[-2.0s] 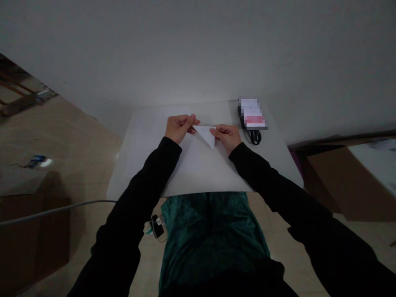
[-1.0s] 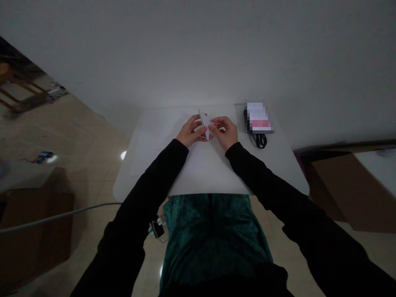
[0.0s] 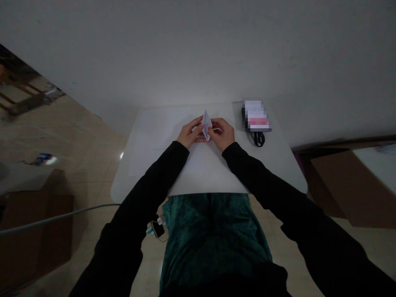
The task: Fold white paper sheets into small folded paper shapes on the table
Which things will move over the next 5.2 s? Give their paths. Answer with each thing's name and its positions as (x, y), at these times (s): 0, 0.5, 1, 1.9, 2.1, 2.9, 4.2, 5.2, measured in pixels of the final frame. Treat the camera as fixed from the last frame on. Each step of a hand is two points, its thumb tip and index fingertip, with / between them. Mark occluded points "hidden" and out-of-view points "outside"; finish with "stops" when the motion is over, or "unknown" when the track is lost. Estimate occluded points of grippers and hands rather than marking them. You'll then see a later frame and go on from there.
left hand: (205, 125)/(206, 116) (207, 130)/(208, 120) (205, 129)/(206, 121) (202, 127)/(205, 123) (207, 129)/(205, 123) (208, 134)/(205, 130) (209, 130)/(205, 130) (206, 133)/(206, 132)
right hand: (206, 128)/(208, 124) (208, 129)/(207, 126) (207, 128)/(205, 126) (212, 127)/(210, 122) (211, 127)/(210, 123) (207, 128)/(211, 125) (210, 125)/(209, 129) (209, 132)/(209, 132)

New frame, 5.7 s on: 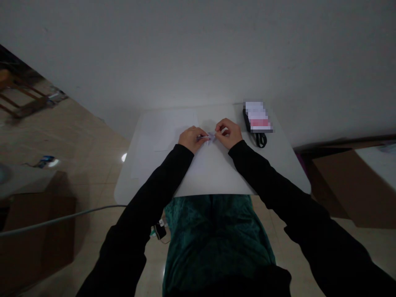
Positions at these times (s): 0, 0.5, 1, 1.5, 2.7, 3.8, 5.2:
right hand: (218, 134)/(217, 133) (219, 132)/(219, 137) (214, 136)/(210, 135) (221, 132)/(215, 128) (217, 134)/(213, 132) (212, 133)/(210, 139) (209, 135)/(209, 136)

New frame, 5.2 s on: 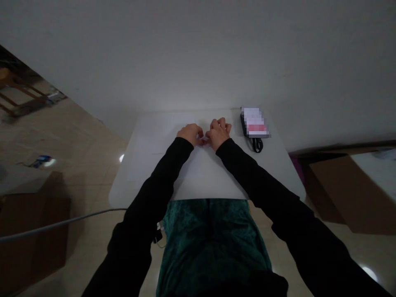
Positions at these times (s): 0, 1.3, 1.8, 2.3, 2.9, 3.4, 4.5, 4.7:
small folded white paper shape: (205, 139) (204, 132) (202, 128) (201, 132) (200, 131) (200, 131) (204, 123) (205, 124)
left hand: (204, 144)/(200, 138) (195, 134)/(202, 126) (193, 130)/(195, 123) (195, 133)/(197, 132) (193, 132)/(195, 130) (193, 134)/(194, 129) (203, 124)/(201, 122) (200, 125)/(201, 123)
right hand: (207, 138)/(207, 140) (208, 132)/(207, 130) (209, 129)/(205, 130) (209, 132)/(205, 132) (207, 130)/(202, 132) (206, 132)/(203, 134) (206, 127)/(209, 127) unknown

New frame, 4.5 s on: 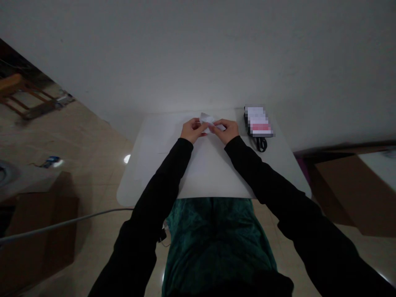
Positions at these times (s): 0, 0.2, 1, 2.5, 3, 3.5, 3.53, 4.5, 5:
small folded white paper shape: (208, 123) (208, 124) (210, 127) (210, 127) (211, 124) (209, 125) (209, 125) (210, 132) (214, 133)
left hand: (206, 124)/(204, 122) (204, 125)/(205, 123) (206, 124)/(206, 124) (207, 127)/(203, 127) (207, 125)/(203, 129) (210, 123)/(209, 128) stops

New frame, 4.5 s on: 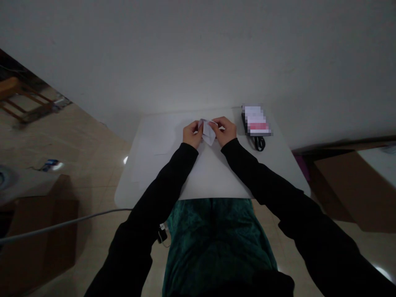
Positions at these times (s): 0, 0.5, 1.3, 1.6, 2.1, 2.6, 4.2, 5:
small folded white paper shape: (208, 132) (211, 133) (205, 130) (208, 124) (208, 125) (206, 125) (209, 122) (206, 112)
white paper sheet: (174, 134) (174, 134) (174, 134) (174, 134) (174, 134) (179, 135) (181, 134) (173, 115)
right hand: (209, 121)/(211, 125) (211, 121)/(213, 124) (208, 127)/(209, 127) (209, 124)/(213, 126) (215, 120)/(218, 119) (211, 131)/(209, 132) (221, 124)/(216, 115) (209, 123)/(208, 128)

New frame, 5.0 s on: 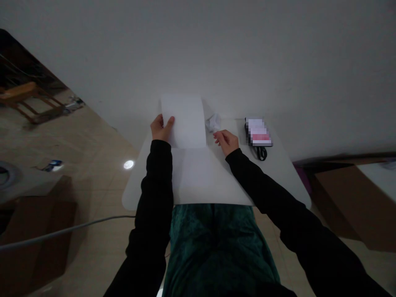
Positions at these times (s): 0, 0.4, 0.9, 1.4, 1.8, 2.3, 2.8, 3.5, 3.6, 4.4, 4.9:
white paper sheet: (184, 123) (204, 134) (206, 132) (205, 135) (212, 120) (218, 125) (207, 127) (223, 133) (224, 133) (227, 134) (229, 133)
left hand: (174, 116)/(170, 115) (193, 127)/(190, 122) (195, 132)/(194, 125) (185, 118)/(190, 121) (198, 118)/(190, 114) (207, 128)/(205, 126) (202, 122)/(203, 125) (221, 135)/(208, 114) (219, 133)/(210, 118) (221, 133)/(219, 129) (222, 132)/(221, 129)
right hand: (216, 131)/(214, 136) (215, 132)/(218, 138) (217, 131)/(219, 138) (220, 131)/(218, 128) (223, 131)/(219, 135) (227, 126)/(229, 122) (211, 143)/(206, 125) (221, 128)/(224, 128) (219, 130)/(223, 129) (226, 131)/(226, 129) (223, 133)/(227, 133)

